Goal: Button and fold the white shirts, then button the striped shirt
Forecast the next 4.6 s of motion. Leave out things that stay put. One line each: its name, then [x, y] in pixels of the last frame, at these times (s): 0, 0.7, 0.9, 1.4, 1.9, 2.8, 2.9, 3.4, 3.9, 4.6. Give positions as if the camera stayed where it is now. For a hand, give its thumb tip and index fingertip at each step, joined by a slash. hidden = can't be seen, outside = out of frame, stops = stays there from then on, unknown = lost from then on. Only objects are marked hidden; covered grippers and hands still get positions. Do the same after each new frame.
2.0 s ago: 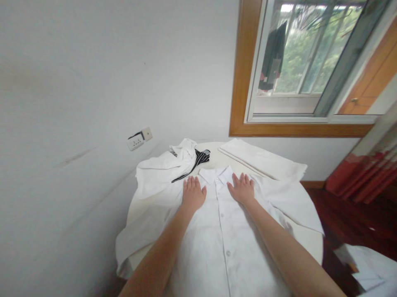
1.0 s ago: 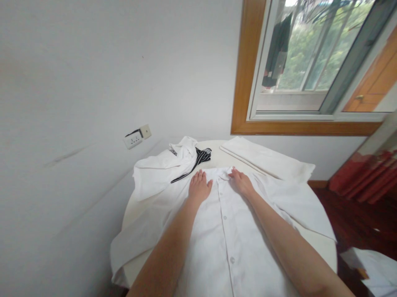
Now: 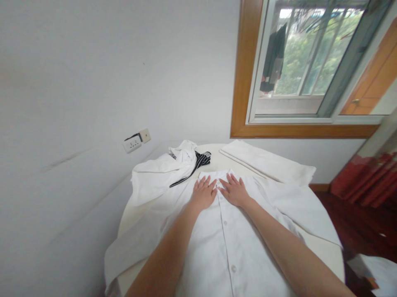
white long-sleeved button-up shirt: [227, 238] [227, 239] [227, 239] [228, 239] [227, 239] [228, 240] [228, 240] [227, 240] [229, 246] [230, 251]
left hand: [216, 189]/[216, 180] [215, 185]/[208, 174] [213, 186]/[213, 177] [218, 187]/[217, 179] [217, 188]/[214, 178] [216, 186]/[207, 172] [215, 184]/[203, 173] [214, 185]/[205, 177] [196, 186]/[197, 179] [160, 197]/[156, 198]
right hand: [220, 189]/[220, 180] [223, 184]/[226, 173] [225, 183]/[224, 175] [221, 187]/[222, 178] [228, 183]/[227, 174] [221, 187]/[219, 179] [221, 187]/[219, 179] [218, 189]/[218, 179] [219, 191]/[219, 181] [220, 192]/[220, 182]

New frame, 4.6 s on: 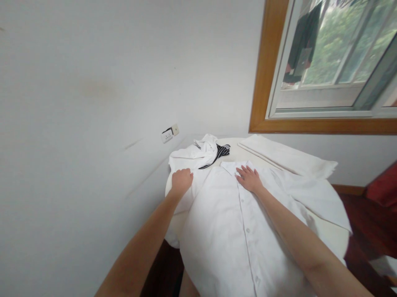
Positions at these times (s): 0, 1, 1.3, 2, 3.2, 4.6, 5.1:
white long-sleeved button-up shirt: [244, 219] [243, 217] [244, 217] [245, 219] [247, 231] [247, 230] [248, 226]
left hand: [191, 174]/[188, 175] [221, 183]/[217, 184] [202, 176]/[201, 178] [176, 180]/[175, 181] [182, 191]/[183, 190] [210, 203]/[221, 191] [200, 197]/[204, 192]

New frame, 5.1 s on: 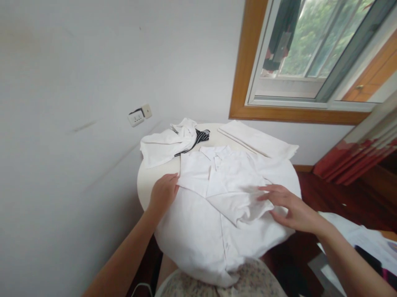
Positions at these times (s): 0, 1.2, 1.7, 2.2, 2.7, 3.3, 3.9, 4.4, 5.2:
left hand: [176, 185]/[181, 179] [174, 166]/[173, 171] [178, 155]/[176, 156] [181, 160]/[174, 170] [180, 165]/[174, 168] [182, 164]/[180, 165] [191, 171]/[183, 159] [189, 170]/[183, 161] [168, 172]/[169, 173]
right hand: [270, 212]/[261, 208] [251, 197]/[249, 197] [239, 191]/[240, 192] [236, 190]/[239, 191] [234, 188]/[237, 188] [233, 188]/[235, 188] [232, 190]/[233, 188] [232, 189]/[234, 188] [234, 190]/[236, 192]

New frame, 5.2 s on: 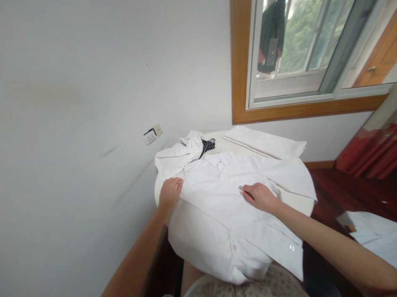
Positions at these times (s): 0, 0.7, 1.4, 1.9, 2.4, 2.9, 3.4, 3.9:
left hand: [181, 181]/[182, 181] [178, 187]/[174, 195] [179, 193]/[175, 200] [178, 192]/[175, 193] [195, 180]/[196, 175] [195, 181]/[195, 173] [186, 169]/[181, 173] [190, 164]/[187, 164]
right hand: [243, 192]/[246, 194] [203, 172]/[208, 172] [188, 165]/[191, 165] [189, 164]/[192, 164] unknown

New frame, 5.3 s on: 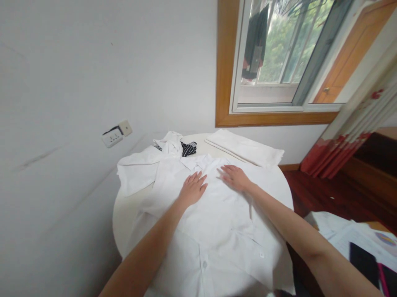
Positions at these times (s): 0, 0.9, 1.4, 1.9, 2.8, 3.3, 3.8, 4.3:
white long-sleeved button-up shirt: [208, 222] [207, 221] [206, 222] [207, 220] [206, 224] [205, 231] [204, 230] [205, 226]
left hand: [206, 184]/[207, 176] [206, 184]/[207, 176] [203, 183]/[203, 175] [203, 183]/[203, 175] [201, 182]/[203, 174] [183, 190]/[185, 180] [187, 206]/[191, 194] [189, 206]/[192, 200]
right hand: [224, 176]/[222, 168] [253, 164]/[254, 166] [214, 169]/[217, 171] [243, 170]/[245, 174] [260, 170]/[259, 172] [199, 194]/[200, 193] [208, 184]/[205, 184] [240, 189]/[233, 184]

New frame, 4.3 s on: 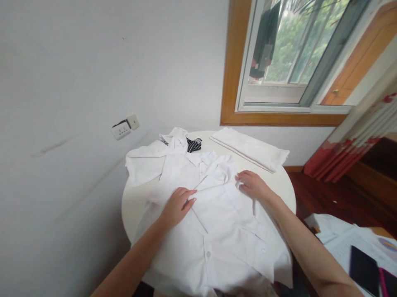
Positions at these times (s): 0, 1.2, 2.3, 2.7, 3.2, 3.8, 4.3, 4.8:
white long-sleeved button-up shirt: [208, 219] [208, 215] [212, 212] stops
left hand: [194, 199]/[197, 193] [182, 202]/[185, 199] [176, 201]/[180, 198] stops
right hand: [244, 185]/[237, 180] [250, 183]/[241, 177] [253, 173]/[247, 173] [240, 162]/[242, 164] [240, 160]/[244, 162] [236, 154]/[238, 157] [244, 171]/[248, 175] [244, 171]/[248, 175]

